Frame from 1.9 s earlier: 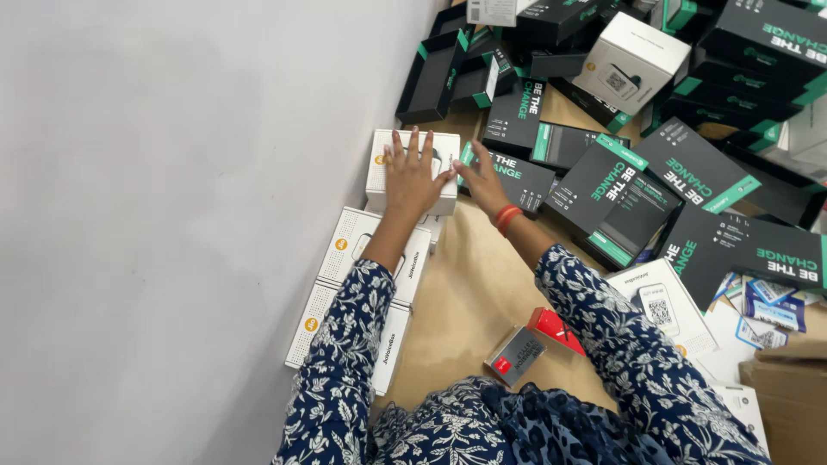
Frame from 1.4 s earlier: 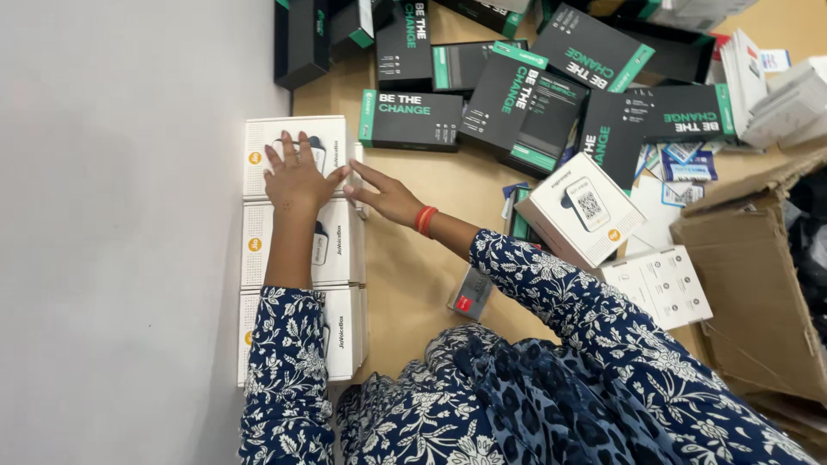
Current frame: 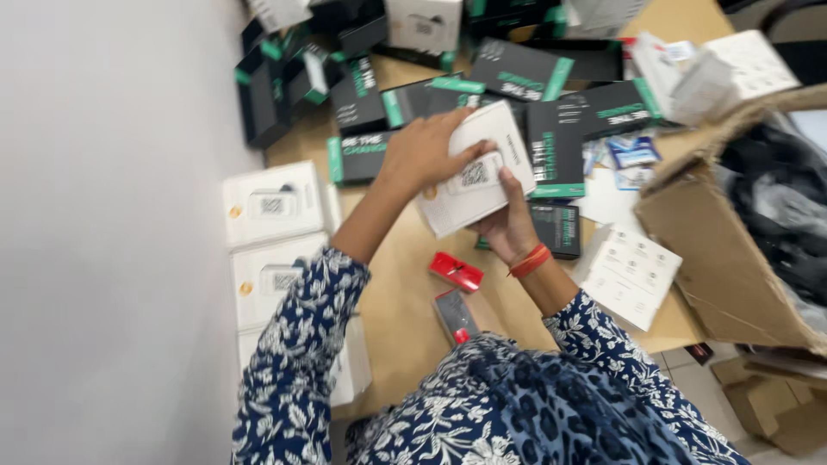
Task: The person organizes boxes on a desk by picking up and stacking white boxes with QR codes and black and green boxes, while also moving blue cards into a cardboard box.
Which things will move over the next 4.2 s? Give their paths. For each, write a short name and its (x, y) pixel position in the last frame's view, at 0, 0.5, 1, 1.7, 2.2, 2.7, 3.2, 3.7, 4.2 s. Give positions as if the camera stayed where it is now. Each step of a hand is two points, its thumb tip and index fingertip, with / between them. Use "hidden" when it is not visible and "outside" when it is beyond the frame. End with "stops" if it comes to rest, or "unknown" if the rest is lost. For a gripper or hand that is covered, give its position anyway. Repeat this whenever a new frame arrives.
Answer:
white QR code box: (476, 171) (261, 207) (252, 199) (246, 192) stops
white QR code box: (629, 274) (629, 274) (629, 274) (628, 267) (650, 223) (511, 236) (233, 292) (253, 274) (253, 274)
left hand: (491, 148)/(471, 107) (312, 163)/(283, 147) (301, 165)/(282, 149) (626, 295)/(575, 255) (594, 224)/(572, 193) (444, 245)/(465, 222) (314, 315)/(251, 327) (323, 292)/(258, 321) (455, 196)/(413, 163)
right hand: (507, 172)/(476, 162) (329, 234)/(339, 221) (412, 250)/(419, 222) (639, 289)/(633, 279) (612, 300)/(661, 255) (521, 292)/(565, 218) (316, 282)/(294, 235) (373, 306)/(346, 283) (454, 158)/(443, 130)

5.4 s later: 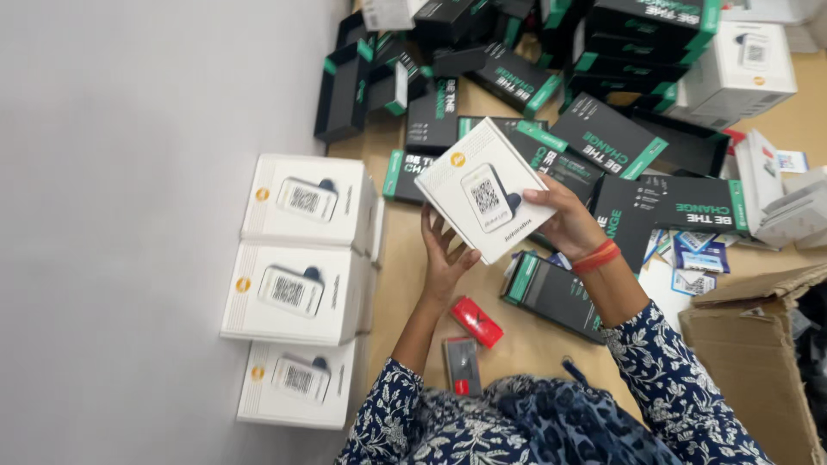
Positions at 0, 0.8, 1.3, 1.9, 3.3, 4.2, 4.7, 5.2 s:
white QR code box: (486, 191) (291, 401) (274, 391) (270, 406) stops
white QR code box: (747, 65) (747, 65) (747, 65) (747, 65) (698, 187) (463, 416) (334, 365) (256, 415)
left hand: (478, 255)/(426, 209) (362, 416)/(260, 456) (347, 394)/(251, 449) (461, 358)/(421, 338) (655, 261)/(605, 192) (426, 382)/(413, 329) outside/(221, 412) outside
right hand: (530, 192)/(515, 171) (334, 374)/(343, 327) (345, 386)/(352, 340) (415, 360)/(426, 314) (653, 227)/(702, 227) (522, 405)/(496, 320) (414, 370)/(381, 331) (322, 429)/(341, 352)

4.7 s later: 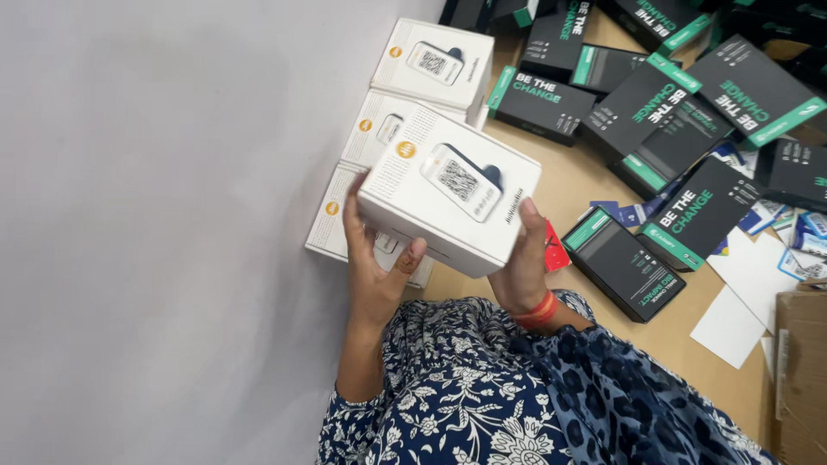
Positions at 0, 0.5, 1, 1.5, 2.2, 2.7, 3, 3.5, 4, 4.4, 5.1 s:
white QR code box: (450, 187) (360, 223) (489, 147) (475, 269) (474, 268) (466, 266) stops
small red box with X: (553, 248) (553, 248) (553, 248) (553, 248) (553, 248) (553, 248) (560, 238) (695, 299) (820, 456) outside outside
small grey, white and red box: (497, 256) (497, 256) hidden hidden (550, 294) (614, 279) (613, 282) (739, 303) outside outside outside
left hand: (419, 247)/(360, 181) (426, 275)/(341, 262) (547, 307)/(526, 224) (520, 320)/(530, 267) (517, 311)/(529, 257) (530, 312)/(529, 254) (555, 265)/(551, 220) (682, 285)/(681, 273) (800, 461)/(803, 419) outside outside
right hand: (528, 203)/(494, 177) (421, 244)/(445, 195) (546, 205)/(558, 168) (513, 273)/(526, 246) (531, 316)/(546, 274) (582, 303)/(620, 265) (577, 302)/(603, 269) (718, 312)/(735, 303) outside/(823, 447) outside outside

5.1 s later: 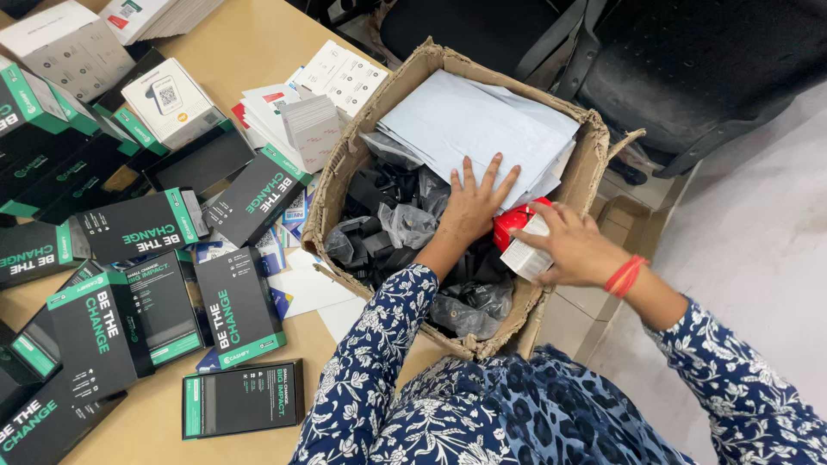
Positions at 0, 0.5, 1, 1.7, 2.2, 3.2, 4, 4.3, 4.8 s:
white QR code box: (172, 103) (172, 103) (172, 103) (172, 103) (172, 103) (199, 90) (171, 379) (147, 442) (167, 441)
small red box with X: (519, 222) (526, 218) (507, 210) (507, 210) hidden hidden hidden hidden hidden
small grey, white and red box: (530, 252) (527, 254) (520, 229) hidden hidden hidden hidden hidden hidden
left hand: (493, 205)/(516, 167) (505, 196)/(513, 164) (511, 221)/(514, 166) (357, 265)/(336, 235) (255, 353)/(202, 349) (257, 359)/(202, 352) (126, 429)/outside outside outside
right hand: (541, 287)/(515, 236) (532, 280)/(528, 221) (538, 200)/(545, 195) (383, 295)/(346, 244) (214, 169)/(211, 138) (174, 106)/(222, 60) outside/(174, 425) outside outside/(106, 437)

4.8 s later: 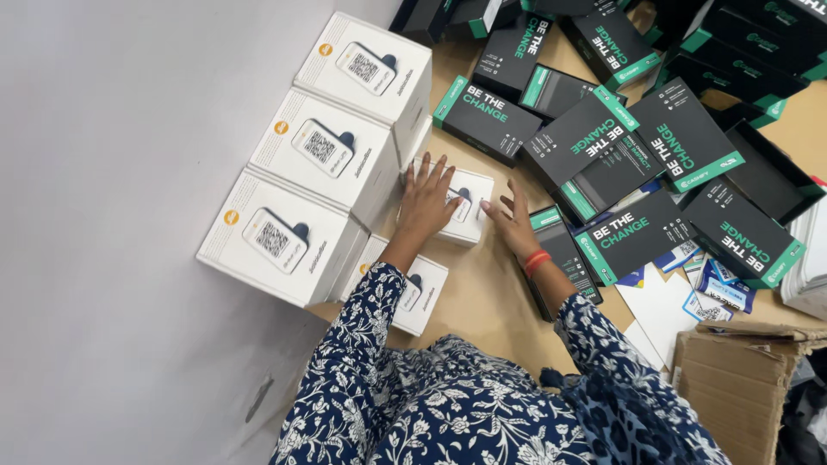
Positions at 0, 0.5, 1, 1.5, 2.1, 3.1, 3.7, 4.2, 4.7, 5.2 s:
white QR code box: (459, 204) (466, 157) (421, 199) stops
white QR code box: outside outside outside outside (467, 172) (432, 187) (440, 195) (426, 208) (430, 201) (401, 240)
left hand: (461, 200)/(450, 167) (487, 179)/(473, 180) (470, 218)/(463, 214) (481, 203)/(473, 200) (422, 200)/(411, 180) (443, 230)/(390, 197) (427, 245)/(405, 231) (465, 260)/(445, 202) (435, 266)/(396, 213) (437, 296)/(435, 241)
right hand: (487, 205)/(511, 181) (499, 181)/(496, 176) outside outside (507, 215)/(526, 174) (480, 197)/(477, 171) (457, 204)/(479, 180) (447, 205)/(460, 180) (461, 177)/(465, 175) (443, 215)/(441, 210)

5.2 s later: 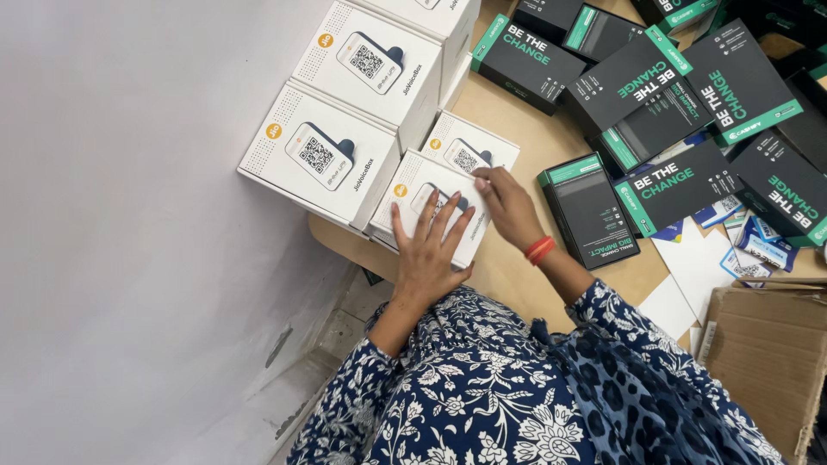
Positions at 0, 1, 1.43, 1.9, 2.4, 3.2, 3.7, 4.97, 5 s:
white QR code box: (426, 13) (411, 1) outside outside (511, 95) (496, 99) (495, 91) (472, 164) (472, 164)
white QR code box: (433, 209) (436, 237) stops
left hand: (469, 268)/(471, 210) (473, 237)/(455, 192) (469, 227)/(444, 191) (461, 221)/(441, 191) (457, 216)/(414, 163) (452, 210)/(431, 184) (448, 209)/(430, 185) (463, 221)/(439, 178) (463, 222)/(438, 179)
right hand: (480, 183)/(477, 178) (447, 91)/outside (455, 80)/outside (445, 76)/outside (527, 172)/(549, 113) (506, 77)/(549, 52) (506, 103)/(509, 105) (453, 110)/(482, 46) (446, 108)/(476, 26)

